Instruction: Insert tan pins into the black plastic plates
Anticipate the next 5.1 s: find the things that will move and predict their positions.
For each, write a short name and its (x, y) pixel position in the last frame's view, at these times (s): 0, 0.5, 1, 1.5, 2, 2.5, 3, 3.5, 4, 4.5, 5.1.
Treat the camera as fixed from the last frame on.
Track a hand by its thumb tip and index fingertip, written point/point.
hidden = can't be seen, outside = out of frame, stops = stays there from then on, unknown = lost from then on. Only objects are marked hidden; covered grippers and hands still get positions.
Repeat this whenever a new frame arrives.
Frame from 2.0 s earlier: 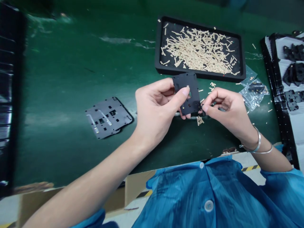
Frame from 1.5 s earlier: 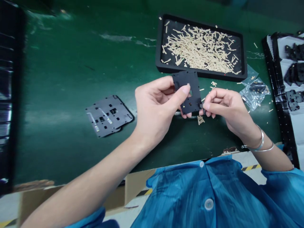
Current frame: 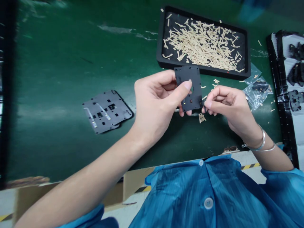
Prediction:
left hand: (192, 83)/(193, 92) (191, 82)/(193, 91) (193, 82)/(188, 95) (192, 83)/(189, 95) (193, 81)/(189, 90) (194, 81)/(192, 89) (194, 83)/(193, 92) (194, 83)/(192, 93) (194, 82)/(192, 92) (195, 82)/(192, 91) (202, 84)/(194, 88)
right hand: (203, 104)/(208, 107) (201, 103)/(206, 106) (202, 103)/(206, 106) (201, 103)/(207, 106) (200, 103)/(206, 105) (202, 100)/(208, 102) (203, 102)/(206, 106) (202, 101)/(206, 105) (202, 101)/(206, 104) (198, 100)/(206, 105) (193, 103)/(204, 103)

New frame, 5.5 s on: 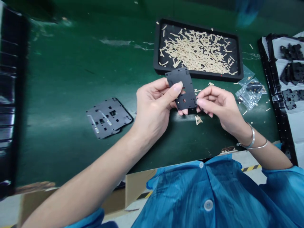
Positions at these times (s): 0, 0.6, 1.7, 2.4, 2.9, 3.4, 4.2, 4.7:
black plastic plate: (182, 89) (192, 88) (197, 92) (202, 94) (200, 91) (190, 93) (181, 88) (188, 90)
left hand: (192, 86)/(186, 92) (191, 87)/(186, 94) (196, 91)/(188, 101) (197, 94)/(191, 103) (197, 91)/(192, 98) (195, 88)/(189, 97) (191, 84)/(185, 92) (191, 89)/(187, 94)
right hand: (190, 103)/(199, 103) (195, 105)/(203, 107) (192, 115)/(199, 112) (194, 125)/(202, 115) (195, 110)/(198, 102) (186, 113)/(194, 104) (189, 108)/(198, 110) (189, 108)/(201, 113)

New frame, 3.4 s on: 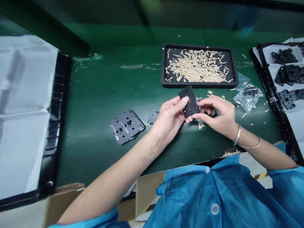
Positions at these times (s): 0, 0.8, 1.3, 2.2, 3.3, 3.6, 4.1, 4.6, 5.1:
black plastic plate: (189, 102) (182, 99) (187, 100) (210, 24) (256, 30) stops
small black and amber flex strip: hidden hidden hidden (199, 126) (200, 120) (198, 113) (201, 111) (200, 106) (201, 107)
left hand: (195, 97)/(190, 104) (190, 94)/(186, 101) (191, 98)/(188, 102) (187, 91)/(190, 89) (190, 97)/(192, 96) (197, 106)/(199, 106) (203, 113)/(200, 117) (202, 109)/(198, 116) (200, 112)/(199, 119)
right hand: (188, 118)/(195, 110) (191, 114)/(199, 115) (191, 114)/(202, 117) (221, 39)/(220, 45) (204, 123)/(205, 124) (201, 118)/(207, 117) (203, 114)/(205, 117) (201, 109)/(203, 112) (203, 108)/(202, 115)

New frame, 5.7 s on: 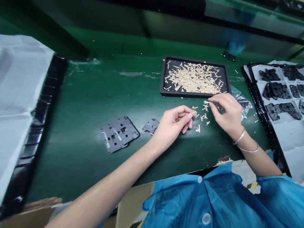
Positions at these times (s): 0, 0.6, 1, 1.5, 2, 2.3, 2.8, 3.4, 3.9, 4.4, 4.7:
black plastic plate: (152, 127) (152, 127) (152, 127) (152, 127) (152, 127) (152, 127) (152, 127) (152, 127) (157, 129) (165, 121) (188, 111)
small black and amber flex strip: (194, 111) (195, 114) (196, 116) (197, 116) (194, 110) (193, 114) (196, 120) (197, 121) (204, 120) stops
left hand: (196, 114)/(195, 118) (195, 118)/(197, 121) (194, 119)/(194, 126) (196, 119)/(194, 124) (193, 111)/(193, 116) (197, 112)/(191, 119) (200, 115)/(195, 124) (203, 123)/(195, 123) (163, 124)/(151, 113) (170, 120)/(166, 116) (198, 109)/(194, 105)
right hand: (213, 102)/(207, 104) (196, 115)/(197, 117) (197, 117)/(197, 118) (206, 109)/(204, 113) (221, 98)/(214, 100) (207, 111)/(206, 114) (200, 118)/(200, 123) (195, 126)/(200, 124) (201, 119)/(205, 119) (201, 119)/(206, 118) (200, 121)/(204, 119)

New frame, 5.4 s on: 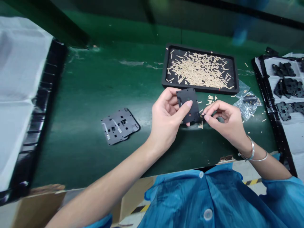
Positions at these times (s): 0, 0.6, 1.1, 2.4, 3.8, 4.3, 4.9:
right hand: (205, 117)/(208, 121) (204, 119)/(207, 122) (204, 118)/(207, 122) (204, 118)/(207, 122) (200, 117)/(204, 119) stops

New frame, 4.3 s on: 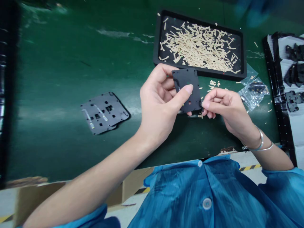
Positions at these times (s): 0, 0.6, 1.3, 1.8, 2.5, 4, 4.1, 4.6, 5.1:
black plastic plate: (187, 91) (186, 90) (186, 89) (186, 89) (187, 89) (201, 103) (201, 103) (201, 105) (199, 103)
left hand: (193, 89)/(180, 81) (193, 88)/(182, 82) (197, 87)/(181, 80) (196, 87)/(181, 80) (196, 88)/(181, 81) (211, 97)/(197, 97) (211, 96)/(200, 100) (209, 96)/(203, 116) (207, 99)/(202, 118)
right hand: (200, 105)/(204, 108) (199, 104)/(205, 107) (199, 103)/(205, 106) (200, 103)/(205, 107) (202, 97)/(205, 102) (208, 97)/(210, 98) (208, 97)/(209, 99) (208, 95)/(208, 96) (209, 94)/(205, 100)

